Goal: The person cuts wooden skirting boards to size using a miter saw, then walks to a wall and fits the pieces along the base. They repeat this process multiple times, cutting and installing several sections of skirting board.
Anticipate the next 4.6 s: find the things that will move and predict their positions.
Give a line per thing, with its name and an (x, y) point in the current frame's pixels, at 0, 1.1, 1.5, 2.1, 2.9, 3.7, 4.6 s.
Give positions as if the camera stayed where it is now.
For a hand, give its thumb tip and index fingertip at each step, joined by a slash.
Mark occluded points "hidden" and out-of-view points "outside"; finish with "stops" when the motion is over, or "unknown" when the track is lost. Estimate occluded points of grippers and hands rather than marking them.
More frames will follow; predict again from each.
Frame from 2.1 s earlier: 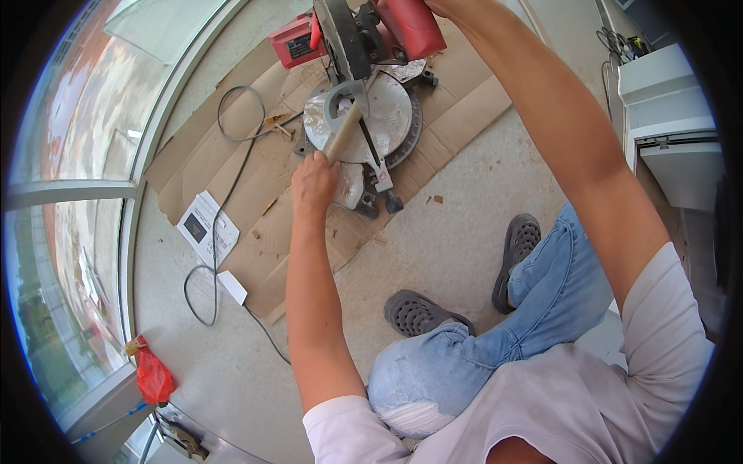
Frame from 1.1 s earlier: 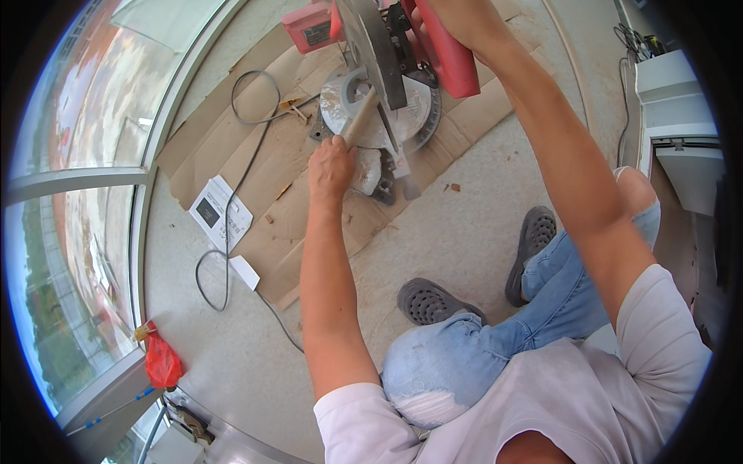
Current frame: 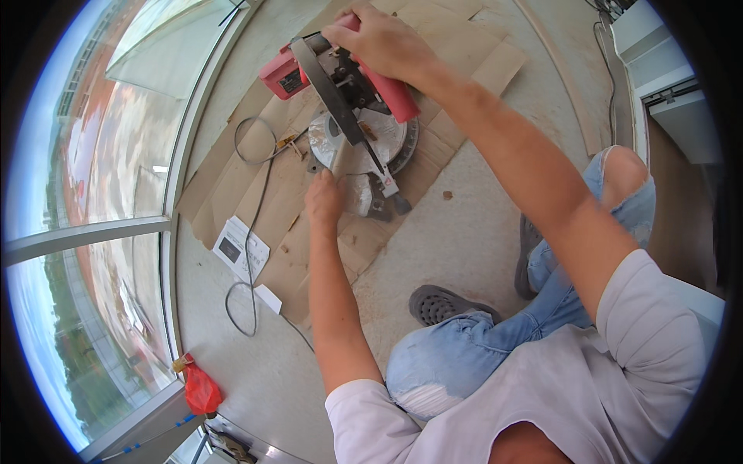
short wooden skirting board piece: (340, 157) (425, 192) (386, 312) hidden hidden hidden hidden
red and silver miter saw: (354, 107) (360, 92) (354, 77) outside outside hidden hidden
left hand: (343, 180)/(331, 180) (402, 223)/(403, 206) (370, 357)/(366, 346) unknown
right hand: (335, 34)/(347, 25) outside outside (681, 265)/(679, 272) unknown

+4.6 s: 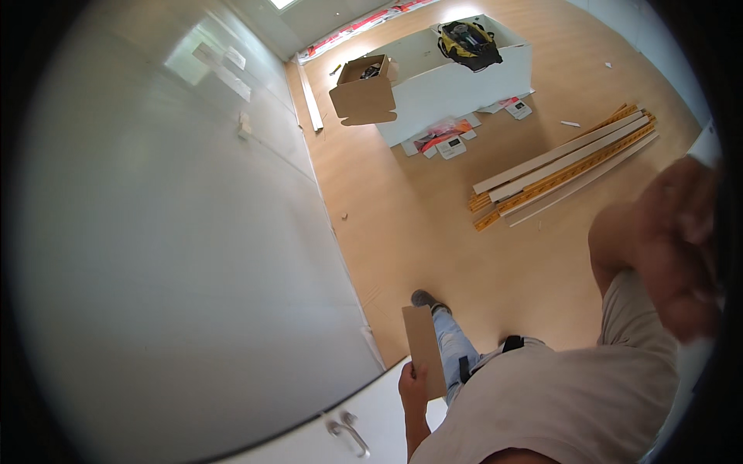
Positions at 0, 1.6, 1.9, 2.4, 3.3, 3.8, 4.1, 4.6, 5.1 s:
short wooden skirting board piece: (424, 351) (273, 83) (282, 71) (293, 55) (302, 26) (292, 36) (287, 35) (279, 37) (286, 48)
small red pencil: hidden hidden hidden (349, 31) (359, 35) (333, 12) (327, 21) (314, 20) hidden
left hand: (423, 363)/(421, 362) (270, 87)/(269, 89) (279, 74)/(277, 76) (289, 57)/(289, 59) (300, 28)/(298, 30) (292, 35)/(291, 37) (287, 36)/(285, 37) (278, 37)/(277, 38) (286, 48)/(285, 49)
right hand: (674, 252)/(684, 235) (354, 124)/(359, 125) (356, 128)/(360, 130) (349, 31)/(350, 32) (359, 34)/(358, 36) (333, 12)/(332, 13) (326, 20)/(327, 22) (313, 20)/(315, 22) (301, 40)/(302, 40)

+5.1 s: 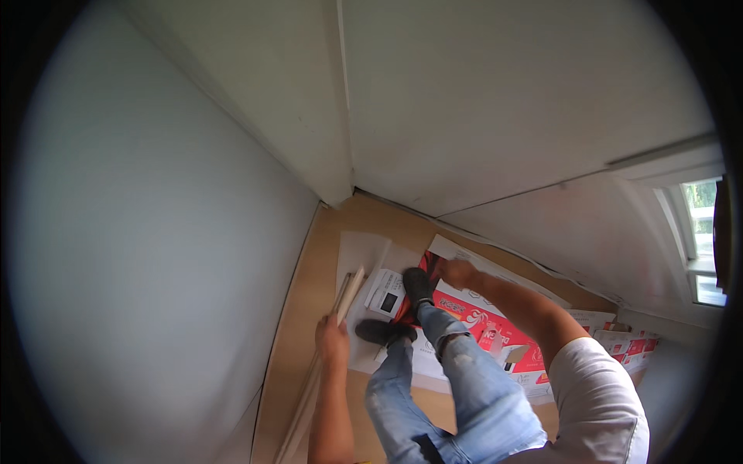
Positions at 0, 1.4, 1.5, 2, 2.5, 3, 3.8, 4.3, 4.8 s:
short wooden skirting board piece: (348, 297) (345, 202) stops
small red pencil: hidden (377, 219) (377, 219) (376, 219) (376, 214) (374, 197) (357, 191) stops
left hand: (344, 321)/(337, 314) (342, 219)/(338, 218) stops
right hand: (441, 272)/(443, 271) (376, 219)/(378, 219) (376, 219)/(378, 219) (375, 219)/(377, 218) (375, 214)/(376, 213) (372, 195)/(370, 193) (354, 192)/(357, 189) stops

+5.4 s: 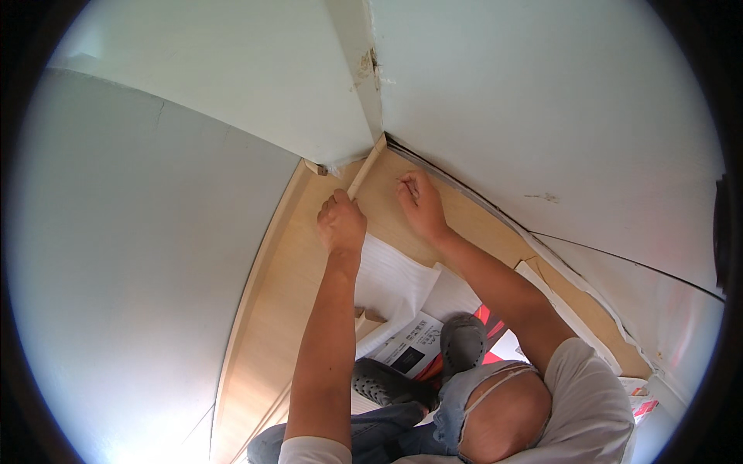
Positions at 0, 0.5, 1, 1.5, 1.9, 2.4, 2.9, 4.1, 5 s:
short wooden skirting board piece: (366, 169) (365, 169) (365, 168) (363, 172) (359, 180) (329, 280) outside hidden outside
small red pencil: (405, 183) (408, 216) (409, 217) (408, 216) (408, 215) hidden hidden hidden hidden
left hand: (355, 202)/(344, 202) (354, 202)/(343, 201) (355, 200)/(344, 199) (350, 211)/(339, 206) (343, 221)/(331, 217) (317, 319)/(304, 317) outside outside outside
right hand: (400, 187)/(404, 182) (406, 233)/(404, 226) (408, 234)/(404, 225) (409, 233)/(405, 224) (408, 232)/(404, 224) (459, 266)/(460, 260) (564, 405)/(563, 406) outside outside

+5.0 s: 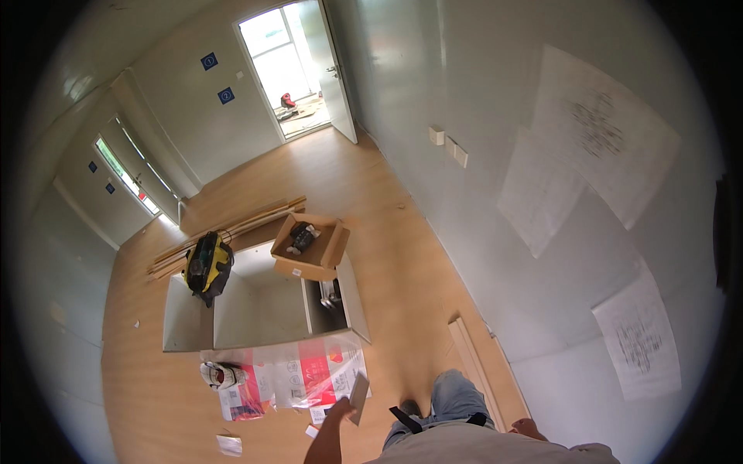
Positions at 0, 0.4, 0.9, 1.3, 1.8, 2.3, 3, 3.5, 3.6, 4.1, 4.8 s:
short wooden skirting board piece: (358, 398) (370, 319) (354, 215) (332, 189) (326, 169) (300, 155) (284, 111) (284, 99) (284, 97) (276, 106) (260, 105)
small red pencil: hidden hidden hidden hidden (378, 118) (351, 115) (324, 98) (320, 97) hidden hidden hidden
left hand: (359, 409)/(354, 409) (368, 328)/(359, 326) (358, 220)/(353, 223) (332, 192)/(328, 195) (329, 169)/(325, 174) (303, 154)/(301, 157) (285, 110)/(283, 112) (282, 100)/(281, 101) (280, 99)/(279, 100) (276, 106)/(274, 108) (256, 105)/(256, 105)
right hand: (511, 422)/(512, 425) (488, 322)/(489, 329) (430, 181)/(430, 183) (434, 183)/(434, 185) (375, 116)/(375, 118) (353, 113)/(353, 115) (325, 96)/(326, 98) (320, 95)/(320, 97) (317, 98)/(318, 100) (312, 96)/(313, 97) (292, 94)/(292, 96)

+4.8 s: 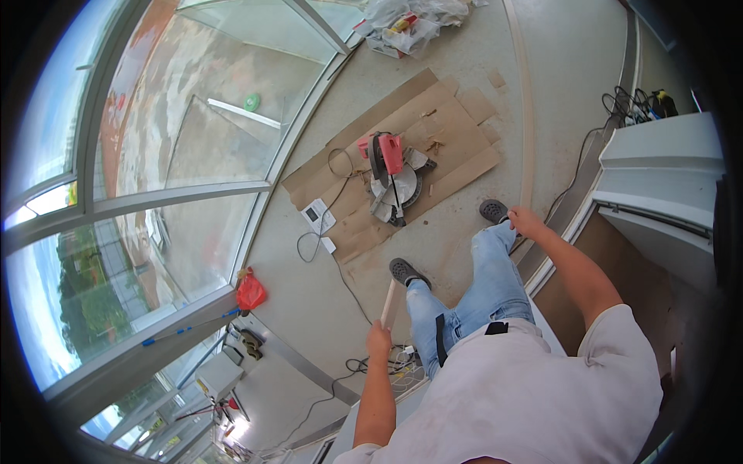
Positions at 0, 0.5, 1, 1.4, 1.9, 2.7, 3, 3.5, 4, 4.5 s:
short wooden skirting board piece: (389, 307) (387, 209) (386, 187) (386, 188) (386, 187) (388, 186) (388, 186) (390, 184) (385, 186) (384, 185)
left hand: (389, 328)/(382, 327) (379, 227)/(375, 223) (380, 203)/(376, 200) stops
right hand: (509, 214)/(509, 220) (427, 234)/(431, 234) (397, 223)/(399, 222) (399, 223)/(400, 222) (412, 221)/(412, 218) (416, 217)/(419, 216) (421, 176)/(424, 179) (362, 134)/(367, 127) (384, 159)/(384, 150) (380, 158)/(377, 151)

